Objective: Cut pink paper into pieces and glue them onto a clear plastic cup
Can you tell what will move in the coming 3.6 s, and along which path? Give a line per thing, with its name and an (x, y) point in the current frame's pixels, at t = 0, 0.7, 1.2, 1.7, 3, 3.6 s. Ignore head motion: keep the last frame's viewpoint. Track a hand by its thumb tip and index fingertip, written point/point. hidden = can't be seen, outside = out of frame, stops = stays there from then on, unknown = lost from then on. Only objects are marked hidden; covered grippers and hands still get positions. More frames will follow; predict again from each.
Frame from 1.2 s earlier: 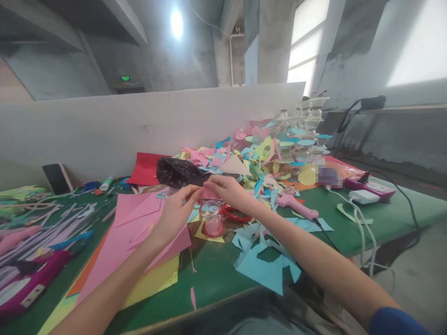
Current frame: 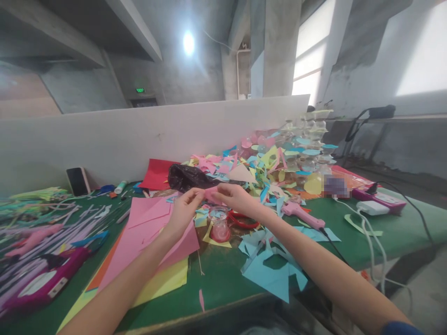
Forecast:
small folded pink paper: (210, 194) (206, 190) (191, 187) (194, 189) (216, 200) (217, 200)
left hand: (206, 193)/(206, 197) (199, 189)/(202, 194) (195, 187)/(194, 193) (200, 195)/(197, 201) (211, 203)/(214, 204) (214, 204)/(217, 204)
right hand: (213, 193)/(219, 201) (214, 193)/(216, 199) (222, 189)/(222, 195) (236, 210)/(241, 209) (217, 199)/(217, 195) (218, 194)/(224, 200)

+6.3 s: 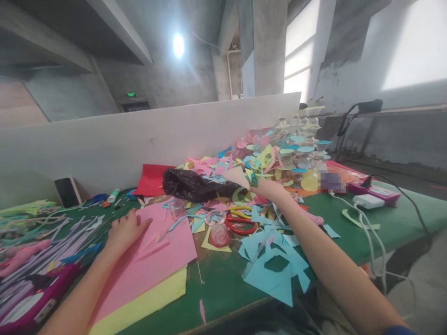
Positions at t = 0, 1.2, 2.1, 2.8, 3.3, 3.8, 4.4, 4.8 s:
small folded pink paper: hidden (212, 186) (190, 183) (184, 185) (200, 191) (192, 184) (181, 181) (185, 181)
red-handled scissors: (239, 223) (239, 223) (235, 216) (227, 198) (229, 196) (226, 197) (222, 198) (222, 200)
left hand: (150, 217)/(136, 212) (213, 185)/(208, 187) (191, 183)/(184, 187) (188, 183)/(183, 186) (204, 193)/(203, 195) (195, 186)/(193, 194) (185, 181)/(179, 185) (188, 182)/(182, 187)
right hand: (251, 187)/(258, 189) (221, 188)/(215, 194) (229, 213)/(237, 215) (220, 206)/(230, 203) (218, 194)/(231, 200) unknown

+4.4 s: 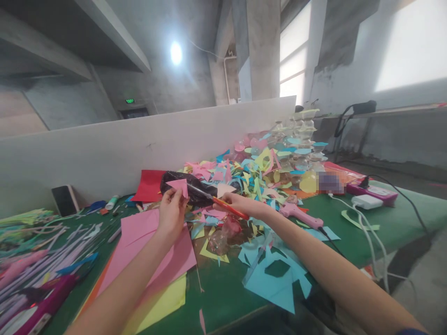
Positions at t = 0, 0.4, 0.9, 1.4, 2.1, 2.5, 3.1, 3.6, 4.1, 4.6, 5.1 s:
small folded pink paper: (179, 187) (183, 187) (183, 187) (191, 191) (197, 195) hidden hidden hidden (212, 198) (213, 192) (208, 195)
red-handled scissors: (221, 203) (220, 205) (223, 205) (223, 208) (226, 206) (231, 201) (228, 207) (226, 207) hidden hidden hidden
left hand: (183, 187)/(177, 191) (186, 188)/(180, 192) (186, 188)/(180, 193) (195, 193)/(189, 196) (202, 196)/(195, 198) (191, 200)/(184, 196) (219, 214)/(219, 212) (219, 215)/(225, 212) (211, 195)/(211, 199) (214, 194)/(211, 190) (216, 191)/(208, 191)
right hand: (211, 213)/(228, 208) (212, 215)/(223, 210) (213, 214)/(227, 210) (208, 213)/(225, 212) (209, 205)/(227, 213) (219, 198)/(234, 205) (227, 205)/(226, 204) (225, 210)/(226, 209) (214, 205)/(213, 194) (213, 198)/(216, 195) (211, 204)/(214, 197)

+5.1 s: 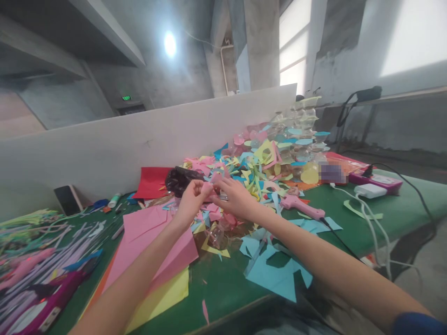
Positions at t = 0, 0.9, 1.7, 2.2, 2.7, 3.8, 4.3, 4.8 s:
small folded pink paper: (207, 190) (212, 194) (209, 210) (237, 181) hidden hidden hidden hidden
clear plastic cup with pink base: (217, 234) (220, 227) (201, 227) (201, 231) stops
larger pink paper square: (145, 222) (145, 222) (145, 222) (145, 222) hidden (184, 191) (209, 193) (207, 194)
left hand: (214, 186)/(207, 186) (214, 225)/(214, 226) (202, 210)/(199, 214) (190, 200)/(190, 202) unknown
right hand: (211, 199)/(214, 191) (216, 188)/(222, 194) (210, 202)/(210, 206) (243, 174)/(241, 171) (228, 191)/(225, 187) (207, 205)/(205, 192) (211, 188)/(211, 190) (212, 189)/(213, 191)

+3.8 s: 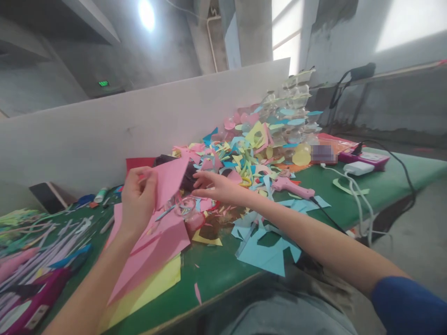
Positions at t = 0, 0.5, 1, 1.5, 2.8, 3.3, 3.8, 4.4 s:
larger pink paper square: (168, 180) (193, 180) (189, 182) (191, 174) (192, 168) (188, 193) (179, 186) (184, 182)
left hand: (155, 174)/(152, 173) (180, 175)/(184, 175) (190, 187)/(189, 195) (199, 194)/(197, 200) (196, 189)/(196, 201) (186, 184)/(186, 187) (175, 181)/(179, 184) (181, 184)/(182, 186)
right hand: (194, 193)/(193, 180) (198, 175)/(199, 178) (199, 176)/(201, 178) (198, 175)/(211, 186) (211, 147)/(208, 167) (200, 164)/(211, 184) (199, 188)/(186, 171) (200, 186)/(190, 186)

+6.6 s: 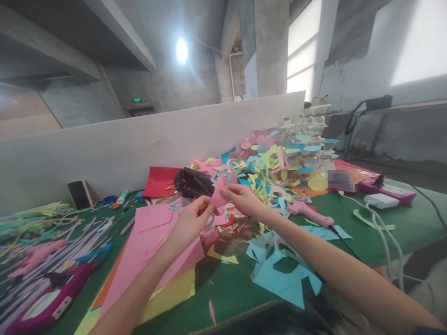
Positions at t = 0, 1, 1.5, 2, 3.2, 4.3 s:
larger pink paper square: (219, 194) (217, 190) (217, 191) (216, 190) (214, 190) (197, 188)
left hand: (216, 204)/(216, 209) (216, 200)/(215, 207) (216, 200)/(215, 208) (215, 201)/(215, 207) (212, 200)/(210, 206) (199, 198)/(196, 198)
right hand: (220, 190)/(232, 199) (216, 195)/(221, 202) (213, 202)/(219, 209) (214, 198)/(217, 209) (216, 194)/(222, 211) (246, 204)/(245, 201)

